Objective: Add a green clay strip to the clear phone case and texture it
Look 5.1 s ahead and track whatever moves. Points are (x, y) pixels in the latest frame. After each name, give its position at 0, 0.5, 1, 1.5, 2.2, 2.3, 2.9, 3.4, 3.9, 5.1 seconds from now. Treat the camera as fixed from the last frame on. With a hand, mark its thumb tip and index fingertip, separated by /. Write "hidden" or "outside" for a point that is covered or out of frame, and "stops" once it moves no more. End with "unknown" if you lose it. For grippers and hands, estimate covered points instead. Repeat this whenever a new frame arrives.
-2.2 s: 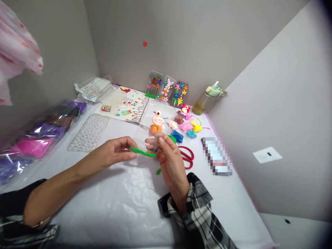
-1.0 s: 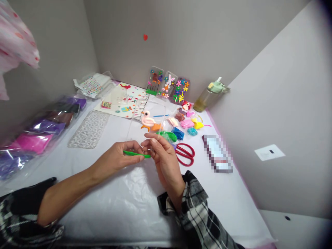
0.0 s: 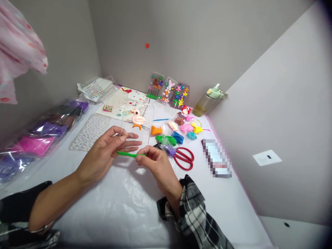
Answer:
clear phone case with clay duck: (136, 129) (133, 127) (131, 125) (131, 125) (131, 124) (131, 124) (133, 126) (136, 128) (137, 130) (133, 126)
right hand: (134, 157)/(138, 157) (137, 155)/(139, 154) (138, 152)/(139, 153) (139, 152)/(139, 153) (143, 147)/(139, 152) (139, 152)/(139, 153) (134, 158)/(139, 154) (132, 159)/(134, 156) stops

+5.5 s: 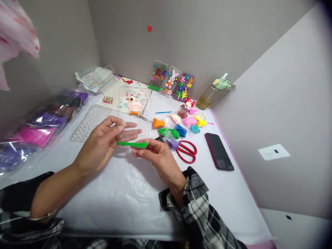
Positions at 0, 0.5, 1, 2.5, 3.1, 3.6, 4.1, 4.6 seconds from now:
clear phone case with clay duck: (134, 117) (132, 116) (133, 117) (147, 120) (146, 120) (145, 121) (149, 120) (148, 120)
green clay strip: (132, 145) (131, 144) (131, 145) (139, 146) stops
left hand: (129, 123)/(125, 127) (128, 123)/(124, 127) (128, 123)/(124, 127) (139, 133)/(138, 129) (144, 146)/(141, 132) (146, 146)/(142, 133) stops
right hand: (135, 150)/(136, 146) (138, 149)/(141, 145) (143, 143)/(144, 145) (152, 135)/(147, 135) (150, 136)/(146, 135) (149, 136)/(146, 136) (152, 135)/(149, 134) (151, 135)/(148, 134)

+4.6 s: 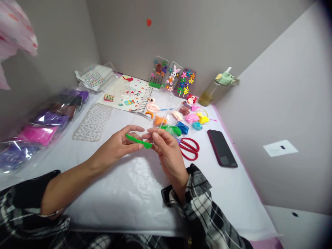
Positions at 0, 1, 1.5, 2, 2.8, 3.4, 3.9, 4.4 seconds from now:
clear phone case with clay duck: (148, 117) (150, 116) (149, 118) (149, 119) (152, 118) (155, 115) (165, 124) (165, 127)
green clay strip: (139, 142) (140, 142) (141, 143) (142, 144) (147, 144) (144, 141) (146, 145) (146, 145)
left hand: (147, 145)/(144, 131) (144, 140)/(142, 127) (142, 141)/(141, 128) (141, 142)/(142, 128) (140, 139)/(141, 130) (138, 131)/(139, 129) (142, 135)/(142, 139) (143, 137)/(141, 142)

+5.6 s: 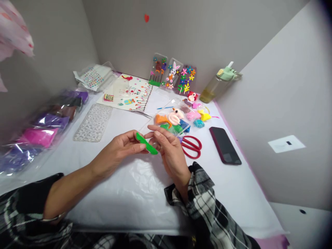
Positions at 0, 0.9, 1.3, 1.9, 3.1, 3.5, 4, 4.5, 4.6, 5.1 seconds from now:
left hand: (148, 145)/(146, 143) (152, 150)/(149, 145) (147, 143)/(143, 145) (146, 141)/(144, 144) (141, 137)/(144, 143) (142, 136)/(145, 143) (139, 133)/(143, 142) stops

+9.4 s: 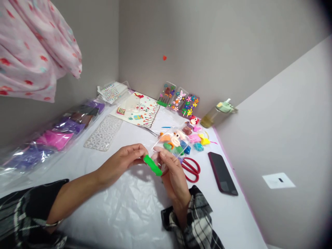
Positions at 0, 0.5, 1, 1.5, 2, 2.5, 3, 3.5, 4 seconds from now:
green clay strip: (153, 165) (154, 164) (154, 164) (153, 165) (152, 166) (153, 168) (152, 169) (151, 170) (150, 172)
left hand: (149, 150)/(145, 160) (152, 153)/(150, 158) (150, 151)/(148, 158) (149, 150)/(146, 158) (150, 152)/(144, 160) (150, 157)/(145, 161) (151, 162)/(145, 164) (151, 166)/(147, 167) (151, 167)/(146, 168)
right hand: (160, 152)/(154, 148) (162, 151)/(157, 147) (161, 151)/(157, 147) (161, 152)/(156, 148) (158, 153)/(154, 149) (158, 153)/(152, 149) (157, 154)/(152, 150) (155, 156)/(150, 152) (154, 157)/(148, 154)

